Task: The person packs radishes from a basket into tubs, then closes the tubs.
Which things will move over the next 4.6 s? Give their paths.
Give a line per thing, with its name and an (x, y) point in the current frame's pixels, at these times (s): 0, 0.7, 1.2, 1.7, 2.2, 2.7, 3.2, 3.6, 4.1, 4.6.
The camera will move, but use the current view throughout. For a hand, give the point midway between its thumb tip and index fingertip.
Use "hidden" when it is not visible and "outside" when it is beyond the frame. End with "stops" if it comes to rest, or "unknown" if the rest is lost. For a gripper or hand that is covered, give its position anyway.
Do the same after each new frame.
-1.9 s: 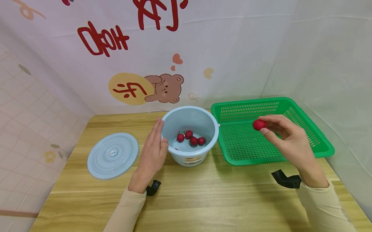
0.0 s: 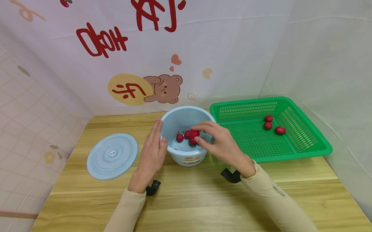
red radish: (194, 134) (187, 149) hidden hidden hidden hidden hidden hidden hidden hidden
right hand: (194, 136) (185, 138) (205, 139) (240, 120) (254, 113) (260, 111) (266, 113) (269, 117) (269, 121) (267, 122)

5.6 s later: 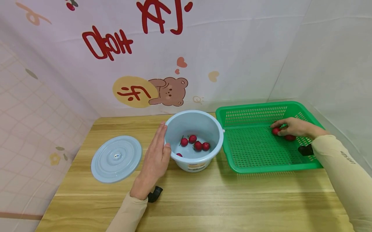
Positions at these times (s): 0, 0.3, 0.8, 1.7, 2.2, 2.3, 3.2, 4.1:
red radish: (276, 131) (276, 131) (276, 131) (280, 119) (286, 112) (287, 112) (286, 112) (269, 117)
right hand: (276, 131) (276, 132) (276, 132) (281, 119) (288, 112) (290, 112) (290, 112) (273, 119)

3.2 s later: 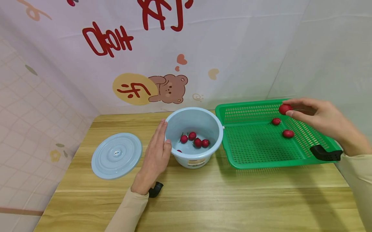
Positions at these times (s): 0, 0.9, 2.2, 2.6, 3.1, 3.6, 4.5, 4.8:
red radish: (285, 110) (269, 114) (204, 129) (198, 133) (182, 147) stops
right hand: (289, 109) (273, 116) (204, 131) (197, 135) (197, 136) (214, 137) (259, 113) (266, 108)

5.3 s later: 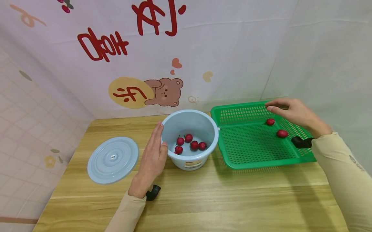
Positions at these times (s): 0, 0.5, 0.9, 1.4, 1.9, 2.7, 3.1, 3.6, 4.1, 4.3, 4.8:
red radish: (270, 122) (270, 122) (270, 122) (269, 122) (268, 123) (269, 125) (269, 121) (271, 115) (273, 111) (272, 112) (265, 115)
right hand: (269, 108) (272, 113) (271, 118) (270, 120) (270, 122) (270, 126) (270, 122) (272, 114) (273, 111) (272, 112) (266, 114)

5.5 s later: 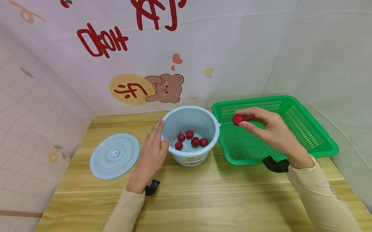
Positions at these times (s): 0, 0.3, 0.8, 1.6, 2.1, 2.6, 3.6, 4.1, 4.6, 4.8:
red radish: (238, 120) (228, 123) (210, 130) (192, 135) (186, 144) stops
right hand: (241, 121) (230, 125) (212, 132) (192, 139) (190, 139) (209, 142) (269, 129) (279, 129) (281, 130) (282, 131)

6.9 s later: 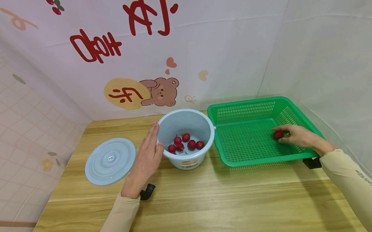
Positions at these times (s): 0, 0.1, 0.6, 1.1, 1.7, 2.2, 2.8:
oval red radish: (278, 135) (278, 135) (280, 138) (279, 135) (283, 132) stops
right hand: (277, 136) (278, 136) (276, 139) (277, 137) (283, 131) stops

